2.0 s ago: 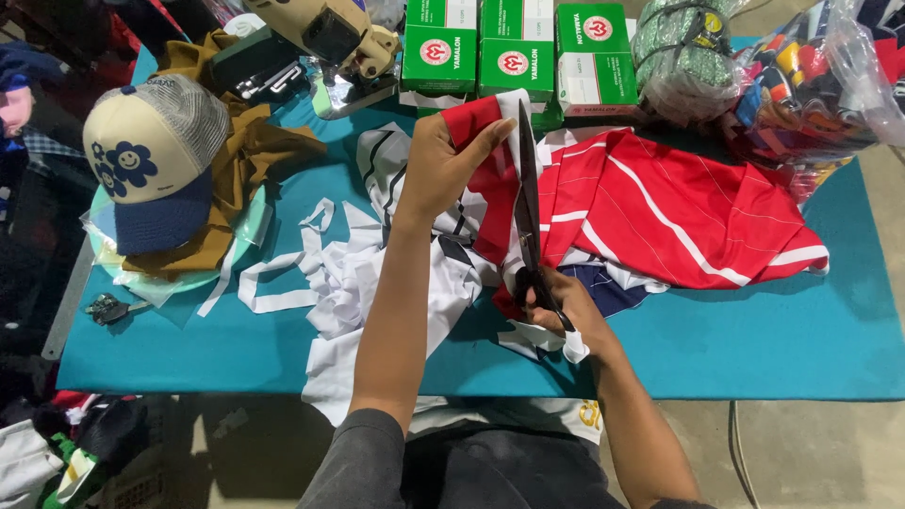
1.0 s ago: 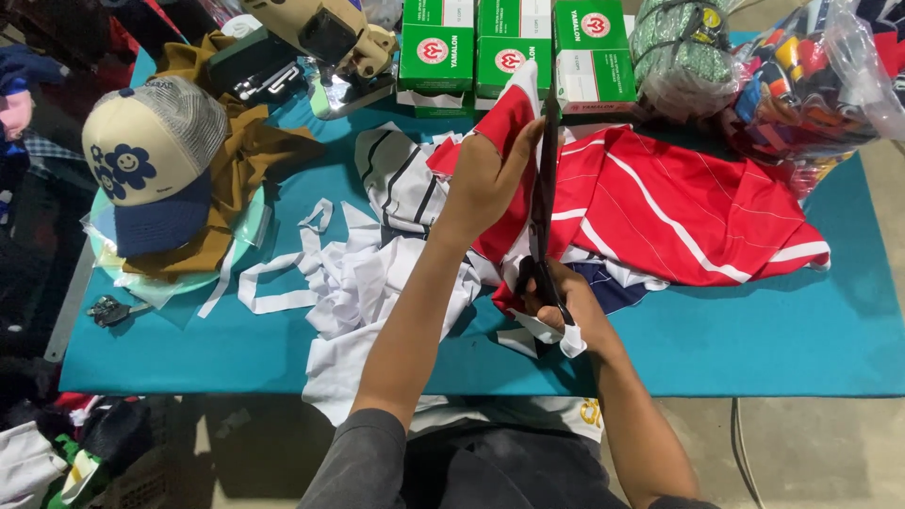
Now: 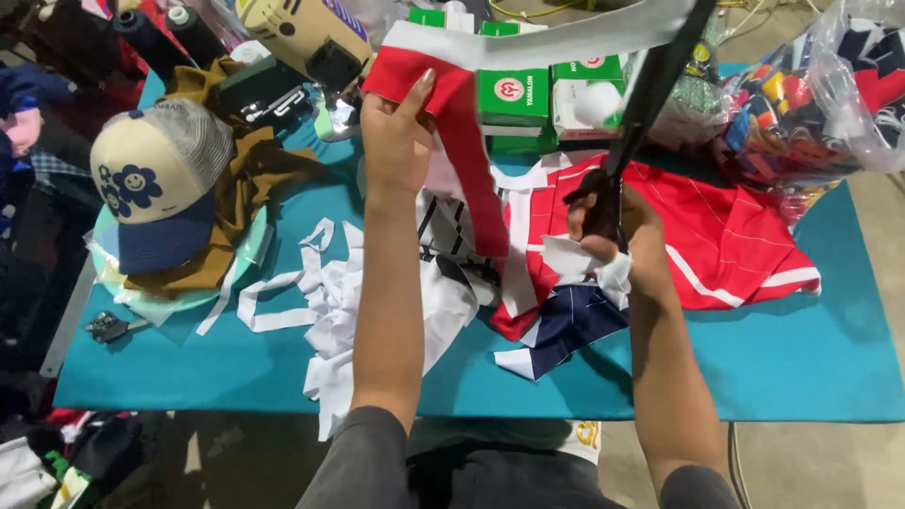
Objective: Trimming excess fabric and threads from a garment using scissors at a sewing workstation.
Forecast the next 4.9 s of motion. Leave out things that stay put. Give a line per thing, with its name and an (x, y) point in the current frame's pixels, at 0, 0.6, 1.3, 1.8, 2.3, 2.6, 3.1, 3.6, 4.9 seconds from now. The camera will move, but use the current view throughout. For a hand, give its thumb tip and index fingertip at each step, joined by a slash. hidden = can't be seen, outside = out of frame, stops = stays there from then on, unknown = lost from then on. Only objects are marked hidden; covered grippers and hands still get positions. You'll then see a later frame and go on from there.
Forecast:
large black tailor's scissors: (624, 141) (631, 142) (660, 149) (629, 149) (571, 216) (557, 235) (539, 242) (534, 215) (516, 215)
red fabric strip with white edge: (450, 106) (396, 109) (345, 112) (464, 125) (403, 113) (391, 111) (425, 118) (464, 132) (451, 139)
left hand: (422, 81)/(406, 61) (334, 96)/(329, 83) (328, 91)/(322, 97) (480, 123)/(464, 89) (429, 128)/(393, 80) (413, 131)/(376, 76) (453, 133)/(426, 77) (495, 166)/(472, 110) (489, 155)/(444, 86)
right hand: (578, 242)/(589, 209) (634, 198)/(596, 192) (657, 203)/(619, 186) (625, 249)/(592, 215) (652, 281)/(584, 277) (644, 292)/(578, 291) (614, 296)/(551, 292) (588, 286)/(542, 269) (554, 289)/(521, 267)

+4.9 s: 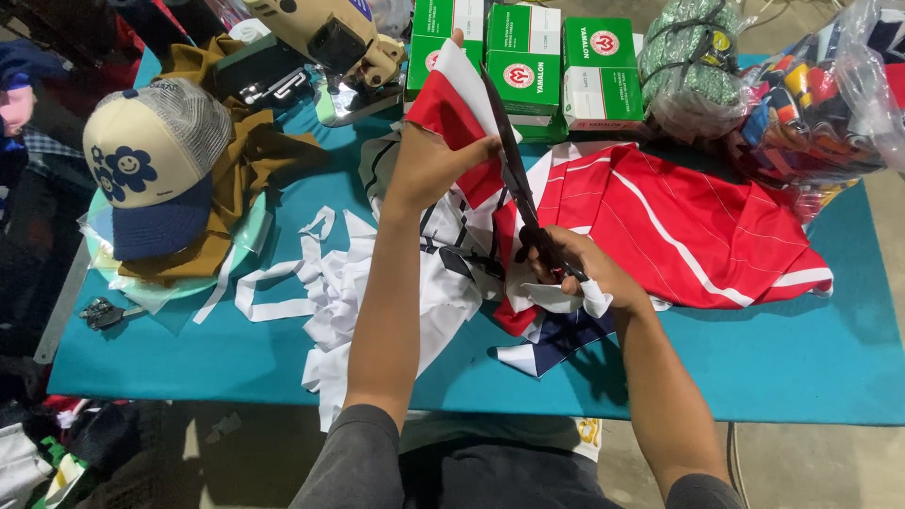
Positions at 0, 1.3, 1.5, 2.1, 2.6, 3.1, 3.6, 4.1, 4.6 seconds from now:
red fabric strip with white edge: (460, 124) (487, 108) (462, 101) (489, 104) (489, 107) (479, 113) (465, 130) (459, 131) (454, 129)
left hand: (499, 142)/(454, 67) (490, 102)/(478, 71) (488, 100)/(466, 65) (513, 120)/(507, 92) (503, 132)/(497, 112) (505, 111)/(498, 108) (436, 80)/(432, 101) (420, 75)/(431, 92) (410, 77)/(420, 83)
right hand: (564, 286)/(529, 261) (571, 277)/(535, 261) (560, 282)/(525, 261) (565, 280)/(531, 251) (557, 282)/(528, 250) (557, 283)/(529, 259) (557, 288)/(530, 270) (548, 279)/(536, 268) (542, 280)/(539, 270)

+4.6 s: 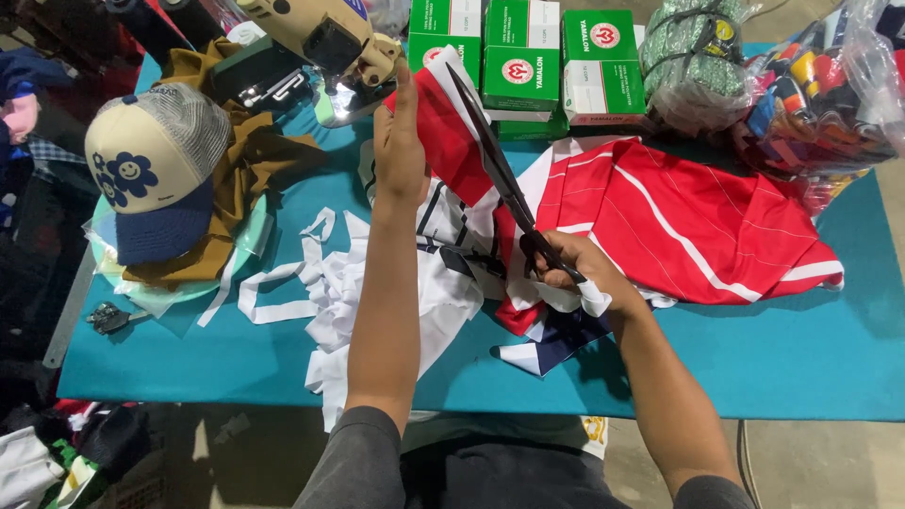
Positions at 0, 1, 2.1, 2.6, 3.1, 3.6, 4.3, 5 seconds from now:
large black tailor's scissors: (518, 206) (559, 199) (576, 214) (545, 237) (531, 210) (531, 211) (529, 214) (539, 213)
red fabric strip with white edge: (450, 130) (443, 134) (416, 119) (440, 128) (465, 117) (468, 115) (471, 119) (488, 119)
left hand: (403, 79)/(415, 84) (382, 87)/(402, 92) (398, 81)/(393, 86) (446, 94)/(445, 106) (488, 107)/(451, 92) (498, 114)/(461, 90) (504, 147)/(486, 121) (512, 121)/(515, 103)
right hand: (542, 280)/(539, 270) (613, 265)/(573, 266) (629, 266)/(591, 261) (607, 290)/(566, 285) (578, 276)/(543, 275) (577, 286)/(534, 273) (571, 299)/(527, 254) (579, 305)/(530, 260)

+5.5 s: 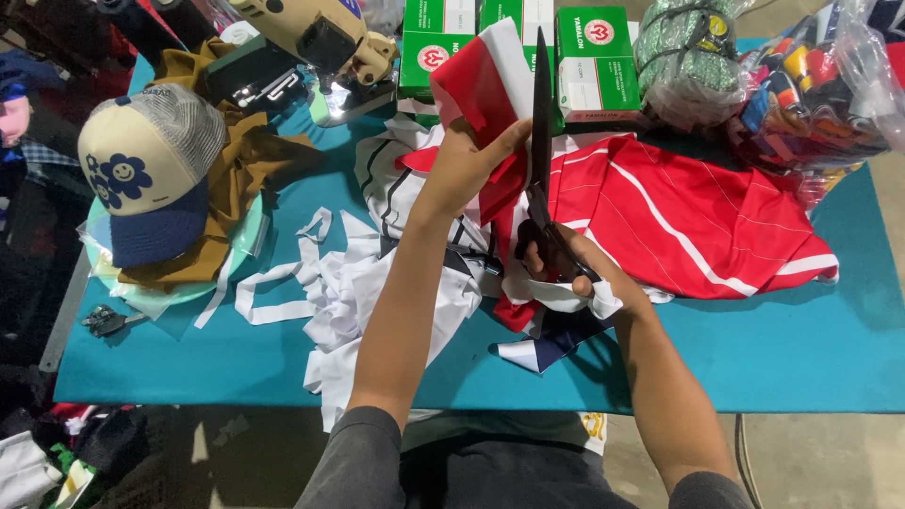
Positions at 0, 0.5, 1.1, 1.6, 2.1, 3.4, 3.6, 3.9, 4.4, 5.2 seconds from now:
large black tailor's scissors: (537, 204) (527, 206) (525, 210) (521, 209) (517, 211) (521, 210) (523, 210) (519, 215) stops
red fabric strip with white edge: (491, 110) (480, 126) (480, 133) (471, 133) (463, 135) (462, 126) (462, 139) (459, 139) (449, 119) (465, 130)
left hand: (529, 122)/(517, 101) (471, 94)/(465, 95) (481, 99)/(471, 87) (446, 81)/(455, 108) (437, 79)/(445, 123) (490, 143)/(473, 98) (493, 165)/(468, 112) (457, 93)/(459, 87) (475, 103)/(442, 81) (491, 110)/(475, 75)
right hand: (573, 290)/(525, 247) (568, 285)/(527, 266) (559, 286)/(528, 267) (550, 283)/(530, 269) (542, 280)/(533, 272) (550, 283)/(533, 273) (551, 283)/(536, 276) (546, 286)/(533, 276) (545, 291)/(518, 274) (548, 284)/(521, 274)

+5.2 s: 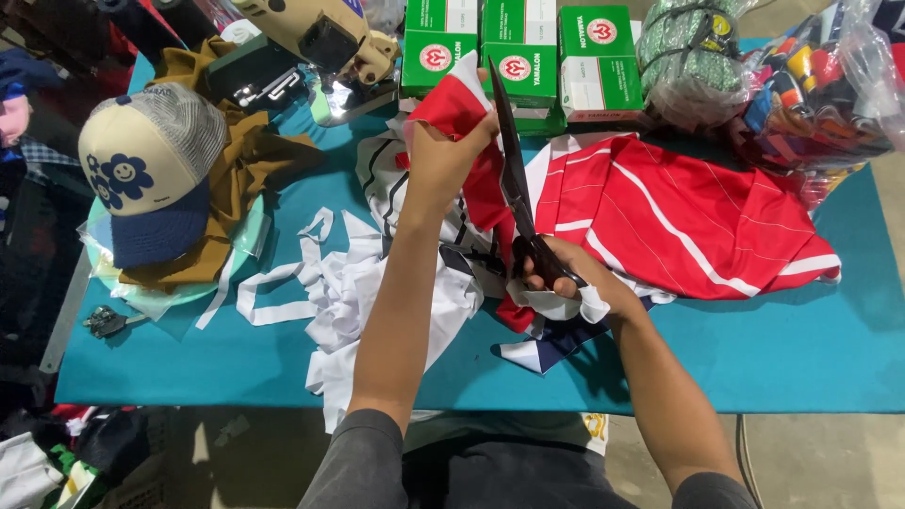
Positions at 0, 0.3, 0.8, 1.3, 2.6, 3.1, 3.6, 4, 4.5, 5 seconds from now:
large black tailor's scissors: (522, 215) (523, 212) (518, 218) (537, 177) (543, 176) (545, 183) (542, 185) (539, 186) stops
red fabric strip with white edge: (471, 130) (467, 123) (461, 116) (480, 107) (502, 85) (505, 81) (503, 76) (500, 78) (496, 81) (495, 87)
left hand: (498, 110)/(481, 75) (458, 85)/(432, 85) (480, 99)/(440, 86) (460, 31)/(462, 37) (527, 70)/(513, 56) (528, 80)/(503, 32) (521, 88)/(496, 37) (513, 94)/(491, 37) (509, 96)/(492, 49) (514, 110)/(494, 53)
right hand: (553, 285)/(526, 275) (557, 284)/(527, 273) (550, 290)/(523, 274) (550, 261)/(544, 242) (545, 254)/(538, 239) (563, 261)/(540, 252) (557, 258)/(538, 255) (557, 261)/(533, 252) (541, 259)/(536, 262) (547, 265)/(538, 263)

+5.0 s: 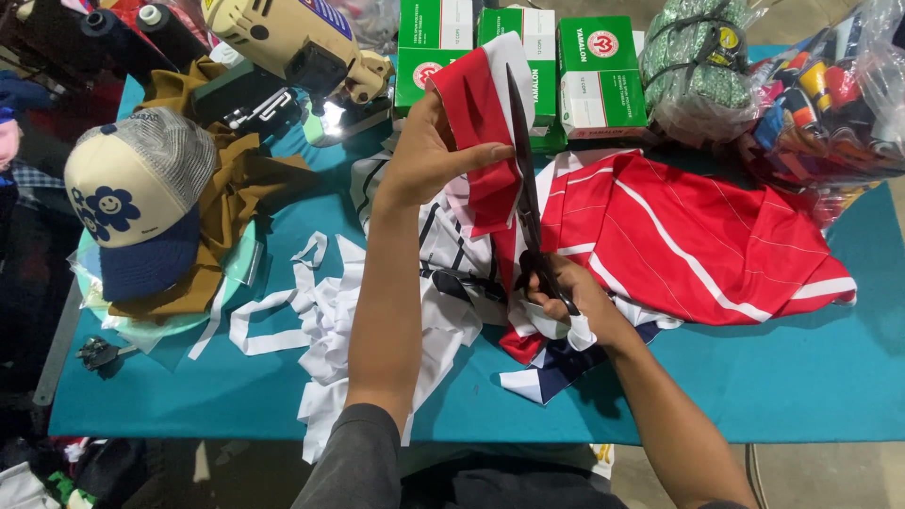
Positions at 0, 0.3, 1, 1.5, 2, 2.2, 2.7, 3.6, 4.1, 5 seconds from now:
large black tailor's scissors: (530, 226) (533, 225) (531, 224) (552, 209) (590, 206) (591, 212) (584, 246) (564, 251) (562, 255) (555, 225)
red fabric strip with white edge: (484, 123) (486, 125) (478, 125) (462, 125) (446, 126) (406, 124) (422, 140) (474, 134) (461, 133) (501, 140)
left hand: (504, 148)/(483, 87) (509, 158)/(482, 81) (502, 159)/(486, 102) (438, 85)/(422, 74) (418, 67)/(420, 74) (330, 69)/(343, 71) (373, 60)/(392, 82) (484, 92)/(475, 96) (467, 87)/(463, 84) (515, 92)/(512, 113)
right hand: (543, 306)/(535, 298) (547, 307)/(536, 299) (530, 295)/(541, 291) (573, 273)/(550, 278) (614, 288)/(628, 289) (628, 258)/(593, 265) (632, 312)/(596, 294) (636, 319)/(583, 315) (623, 322)/(585, 315) (592, 300)/(556, 290)

